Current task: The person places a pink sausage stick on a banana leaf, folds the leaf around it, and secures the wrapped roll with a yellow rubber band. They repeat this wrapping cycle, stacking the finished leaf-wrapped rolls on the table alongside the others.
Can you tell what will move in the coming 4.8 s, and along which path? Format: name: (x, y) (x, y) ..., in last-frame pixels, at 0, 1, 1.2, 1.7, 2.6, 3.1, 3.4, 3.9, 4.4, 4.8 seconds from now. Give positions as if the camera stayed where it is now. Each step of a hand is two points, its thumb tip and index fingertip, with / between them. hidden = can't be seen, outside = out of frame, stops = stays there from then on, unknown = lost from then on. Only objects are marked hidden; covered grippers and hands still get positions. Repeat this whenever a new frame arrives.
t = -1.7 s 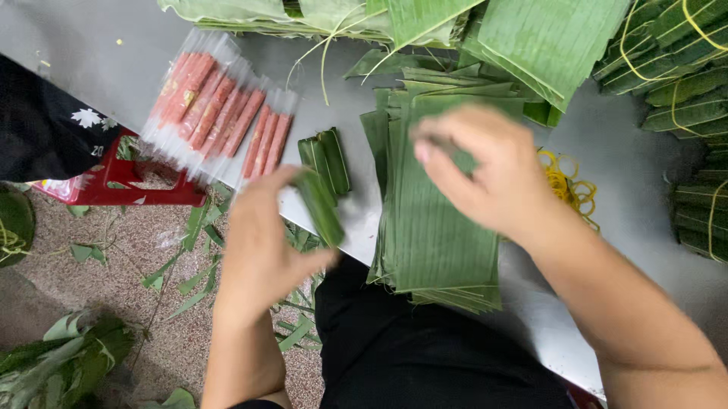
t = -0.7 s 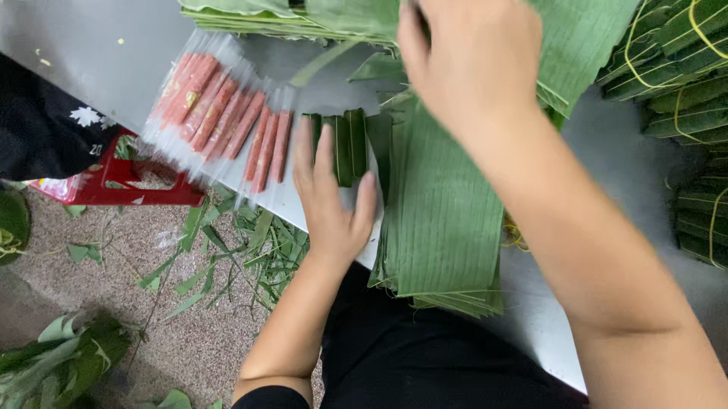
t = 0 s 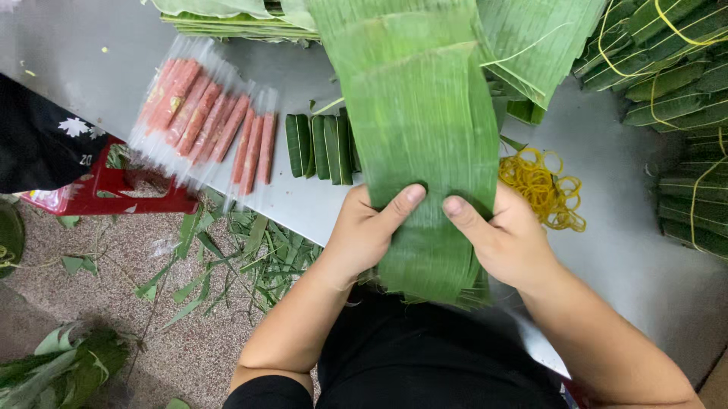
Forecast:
light green banana leaf piece: (427, 159) (282, 163) (252, 174) (184, 161) (444, 287) (449, 191) (446, 194) (449, 202) (449, 202) (448, 187)
pink sausage stick: (267, 148) (267, 148) (267, 148) (267, 148) (267, 148) (270, 133) (267, 135) (434, 235) (438, 232) hidden
left hand: (416, 197)/(428, 192) (298, 159)/(318, 140) (231, 154)/(263, 133) (310, 235)/(312, 224) (446, 288)/(439, 277) (279, 145)/(259, 134) (277, 156)/(261, 146) (383, 224)/(415, 235) (419, 239)/(411, 221) (435, 231)/(441, 211)
right hand: (452, 205)/(436, 191) (446, 245)/(425, 243) (545, 214)/(560, 228) (444, 282)/(407, 198) (450, 247)/(477, 244) (444, 251)/(419, 227) (421, 264)/(418, 232) (485, 239)/(463, 250) (460, 249)/(465, 236) (452, 226)/(461, 208)

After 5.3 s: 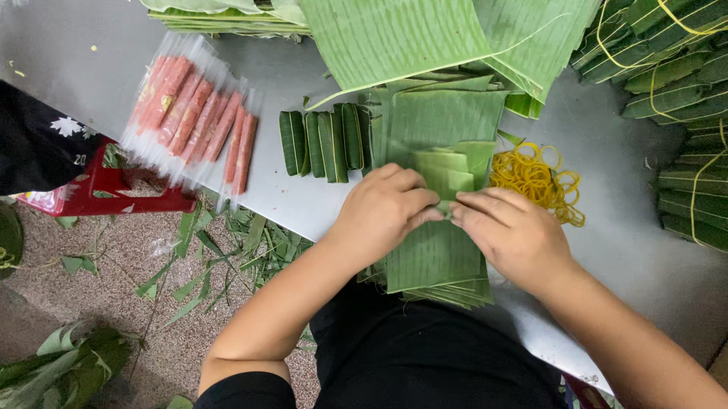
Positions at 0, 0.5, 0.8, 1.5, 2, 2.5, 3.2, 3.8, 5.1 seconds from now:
light green banana leaf piece: (447, 178) (437, 187) (427, 209) (442, 192) hidden hidden hidden hidden hidden
banana leaf wrapped into a roll: (444, 125) (439, 133) (437, 152) (437, 167) (443, 205) (441, 188) (434, 178) (421, 154) (437, 248)
left hand: (437, 221)/(434, 202) (409, 291)/(414, 268) (413, 281)/(425, 260) (423, 218)/(431, 189) (430, 226)/(432, 205) (431, 217)/(432, 194) (426, 192)/(427, 167) (430, 181)/(421, 134) (436, 268)/(439, 204)
right hand: (457, 223)/(454, 210) (448, 232)/(442, 207) (449, 277)/(436, 226) (440, 245)/(444, 211) (446, 228)/(450, 196) (446, 211)/(450, 186) (446, 191)/(447, 163) (445, 181)/(446, 129) (433, 283)/(429, 233)

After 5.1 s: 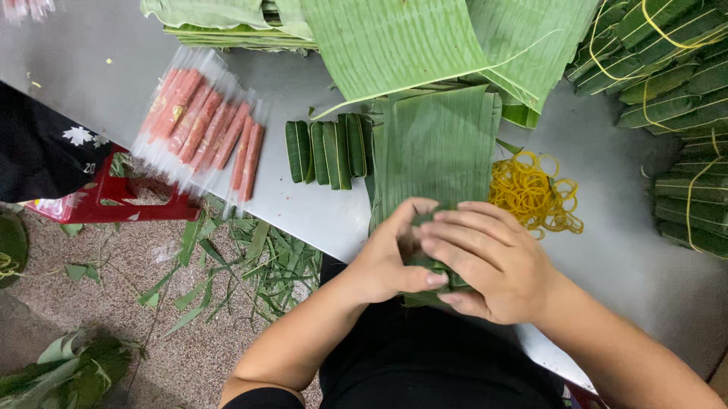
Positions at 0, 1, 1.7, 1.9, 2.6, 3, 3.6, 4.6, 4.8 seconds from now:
banana leaf wrapped into a roll: (438, 256) (456, 250) (452, 273) (449, 271) (416, 227) (405, 254) (409, 248) (414, 225) (428, 235)
yellow rubber band: hidden hidden hidden hidden (450, 265) (439, 251) (437, 246) (411, 229) (418, 235)
left hand: (437, 276)/(440, 213) (432, 272)/(471, 248) (453, 320)/(438, 229) (451, 317)/(433, 223) (407, 282)/(415, 191) (375, 299)/(426, 214) (384, 292)/(419, 204) (420, 278)/(392, 187) (420, 288)/(430, 191)
right hand: (434, 291)/(430, 242) (487, 258)/(471, 237) (506, 182)/(505, 169) (518, 176)/(523, 171) (452, 260)/(451, 257) (445, 254)/(450, 246) (439, 249)/(457, 244) (438, 295)/(438, 286) (437, 289)/(452, 285)

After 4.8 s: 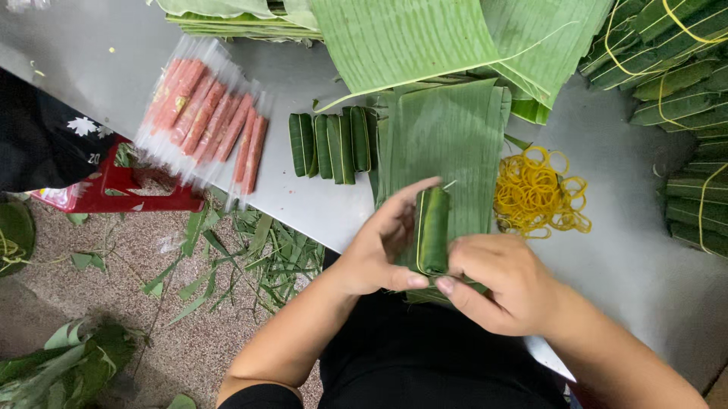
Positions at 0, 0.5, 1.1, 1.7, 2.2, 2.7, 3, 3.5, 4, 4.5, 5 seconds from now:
large banana leaf piece: (405, 41) (405, 41) (405, 41) (405, 41) (413, 44) (403, 154) (260, 148) (156, 204) (387, 220) (430, 288) (480, 213)
banana leaf wrapped into a roll: (432, 231) (416, 237) (436, 243) (418, 289) (314, 149) (305, 149) stops
yellow rubber band: (422, 231) (409, 244) (430, 245) (428, 293) hidden hidden hidden hidden hidden hidden hidden
left hand: (423, 284)/(435, 187) (437, 274)/(395, 192) (450, 287)/(420, 193) (406, 331)/(435, 228) (324, 194)/(287, 126) (374, 186)/(381, 162) (257, 150)/(283, 124) (146, 200)/(158, 165) (349, 283)/(366, 258) (433, 265)/(440, 261) (362, 214)/(350, 200)
right hand: (439, 285)/(455, 282) (528, 241)/(462, 209) (451, 282)/(425, 254) (457, 229)/(433, 229) (459, 60)/(445, 75) (463, 200)/(449, 207) (577, 194)/(567, 234) (545, 162)/(539, 174) (403, 270)/(387, 193) (433, 291)/(446, 251) (483, 226)/(473, 205)

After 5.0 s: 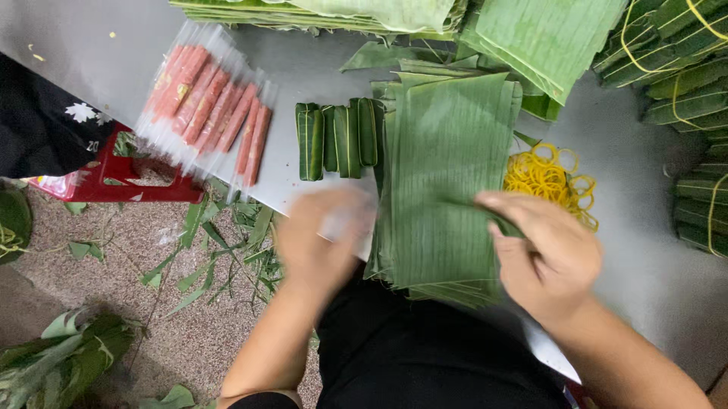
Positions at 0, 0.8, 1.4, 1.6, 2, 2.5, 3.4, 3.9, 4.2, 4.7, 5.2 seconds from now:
large banana leaf piece: (483, 210) (450, 188) (450, 188) (451, 188) (455, 175) (452, 181) (444, 197) hidden hidden hidden hidden
pink sausage stick: (257, 145) (395, 220) (444, 231) (448, 223) hidden hidden hidden hidden hidden hidden hidden
banana leaf wrapped into a roll: (449, 176) (449, 176) (449, 176) (449, 176) (449, 176) (449, 176) (442, 211) (443, 203) (439, 201) (441, 187) (443, 178)
left hand: (364, 209)/(352, 195) (394, 221)/(389, 194) (410, 218)/(395, 233) (423, 225)/(408, 222) (437, 221)/(437, 204) (432, 214)/(428, 193) (428, 216)/(417, 195) (435, 218)/(427, 199) (426, 217)/(426, 196) (426, 199)/(425, 174) (425, 192)/(427, 164)
right hand: (486, 224)/(477, 202) (449, 243)/(447, 209) (476, 236)/(488, 251) (462, 234)/(474, 229) (456, 228)/(457, 212) (459, 221)/(456, 199) (450, 238)/(451, 209) (449, 226)/(453, 199) (449, 213)/(449, 185) (454, 202)/(453, 173) (461, 199)/(453, 171)

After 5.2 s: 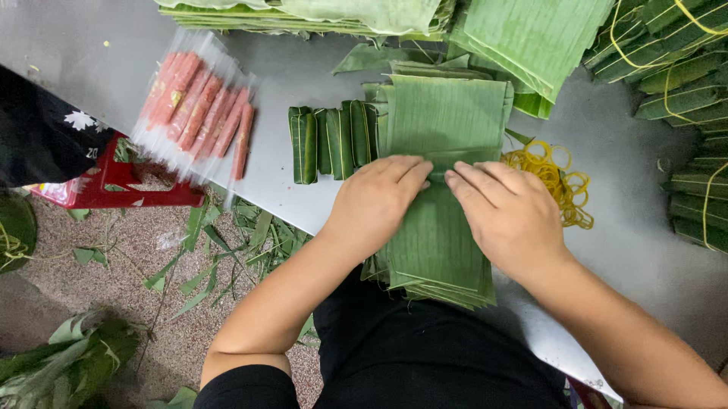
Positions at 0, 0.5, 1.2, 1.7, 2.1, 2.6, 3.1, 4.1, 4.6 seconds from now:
banana leaf wrapped into a roll: (439, 177) (430, 184) (453, 242) (449, 268) (447, 280) (458, 265) (459, 259) (417, 211) (391, 211)
yellow rubber band: hidden hidden hidden hidden hidden hidden (541, 186) (412, 218) (391, 218)
left hand: (423, 191)/(424, 162) (439, 204)/(427, 155) (431, 283)/(442, 183) (438, 276)/(452, 210) (432, 273)/(474, 262) (435, 295)/(469, 230) (458, 301)/(454, 209) (427, 257)/(405, 165) (419, 242)/(356, 163)
right hand: (459, 197)/(451, 170) (452, 206)/(458, 167) (451, 283)/(459, 204) (439, 286)/(434, 243) (436, 279)/(432, 251) (480, 240)/(469, 225) (529, 199)/(535, 187) (449, 291)/(453, 290) (546, 255)/(473, 255)

